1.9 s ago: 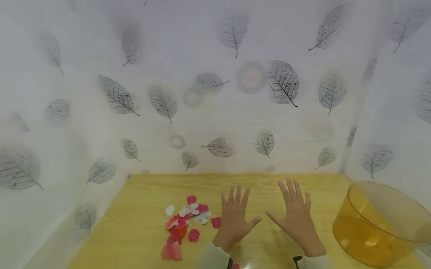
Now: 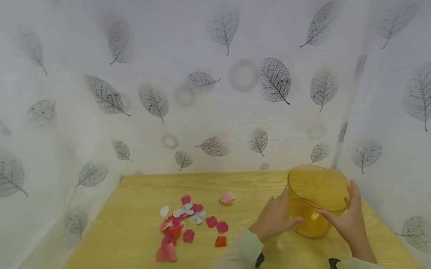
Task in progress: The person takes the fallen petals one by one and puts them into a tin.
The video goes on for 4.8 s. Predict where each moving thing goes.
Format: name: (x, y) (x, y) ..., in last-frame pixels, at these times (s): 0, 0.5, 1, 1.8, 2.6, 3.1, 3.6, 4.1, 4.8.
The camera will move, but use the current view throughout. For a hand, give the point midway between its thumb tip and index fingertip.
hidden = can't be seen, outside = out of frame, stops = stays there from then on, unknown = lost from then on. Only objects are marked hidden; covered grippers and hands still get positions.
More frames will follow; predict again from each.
amber transparent round tin: (318, 200) (312, 196) (298, 201) (293, 205) (294, 202) (304, 201) stops
deep pink petal: (222, 226) (222, 226) (222, 226) (222, 226) (222, 226) (225, 225) (224, 229) (229, 227) (284, 179)
left hand: (297, 202) (290, 197) (275, 205) (225, 220) (226, 225) (226, 230) (224, 229) (228, 222) (281, 178)
right hand: (336, 196) (327, 203) (312, 208) (300, 201) (287, 215) (296, 217) stops

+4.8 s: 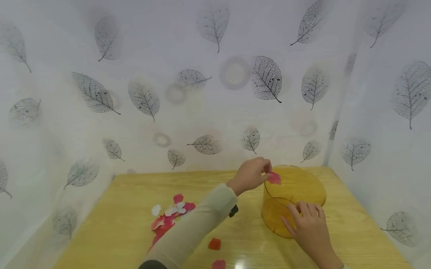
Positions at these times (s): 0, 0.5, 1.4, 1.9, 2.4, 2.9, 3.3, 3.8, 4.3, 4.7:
deep pink petal: (274, 178) (284, 190) (274, 215) stops
red petal: (215, 244) (215, 244) (215, 244) (215, 244) (215, 244) (217, 241) (220, 230) (250, 180) (291, 176) (274, 194)
left hand: (271, 177) (283, 186) (259, 191) (218, 235) (216, 247) (215, 244) (221, 233) (250, 184) (290, 180) (294, 178)

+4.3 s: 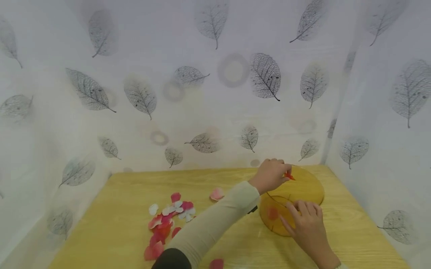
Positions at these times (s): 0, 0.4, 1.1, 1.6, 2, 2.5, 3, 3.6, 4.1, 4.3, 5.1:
red petal: (290, 176) (272, 193) (266, 215) stops
pale pink petal: (217, 194) (217, 194) (217, 194) (217, 194) (217, 194) (222, 192) (224, 183) (228, 172) (277, 174) (285, 176) (282, 201)
left hand: (289, 179) (292, 177) (249, 178) (202, 195) (213, 194) (222, 195) (219, 195) (230, 175) (276, 177) (288, 179) (285, 180)

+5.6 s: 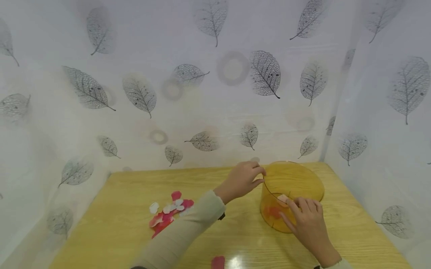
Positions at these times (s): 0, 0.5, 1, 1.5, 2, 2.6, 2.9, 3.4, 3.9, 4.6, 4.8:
pale pink petal: (216, 196) (216, 196) (216, 196) (218, 198) (219, 199) (235, 190) (245, 184) (263, 174) (281, 171) (273, 199) (273, 199)
left hand: (264, 180) (231, 191) (214, 198) (217, 199) (217, 200) (217, 198) (224, 186) (260, 176) (277, 174) (279, 178) (279, 177)

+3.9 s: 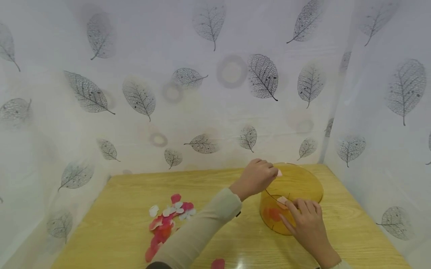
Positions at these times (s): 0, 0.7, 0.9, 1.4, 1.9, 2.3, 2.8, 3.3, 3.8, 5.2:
pale pink petal: (279, 173) (271, 201) stops
deep pink petal: (218, 265) (218, 265) (218, 265) (218, 265) (218, 265) (218, 265) (219, 265) (219, 266) (218, 265) (273, 179)
left hand: (275, 176) (277, 179) (278, 179) (259, 182) (228, 205) (225, 257) outside outside (220, 267) (274, 181)

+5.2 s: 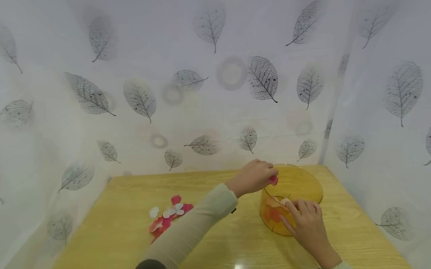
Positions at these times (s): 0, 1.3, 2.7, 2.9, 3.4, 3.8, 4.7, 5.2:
deep pink petal: (273, 180) (276, 198) stops
deep pink petal: (199, 223) (199, 223) (199, 223) (199, 223) (199, 223) (199, 223) (202, 224) (212, 202)
left hand: (274, 182) (273, 184) (184, 227) (182, 229) (186, 225) (196, 223) (200, 222) (210, 201)

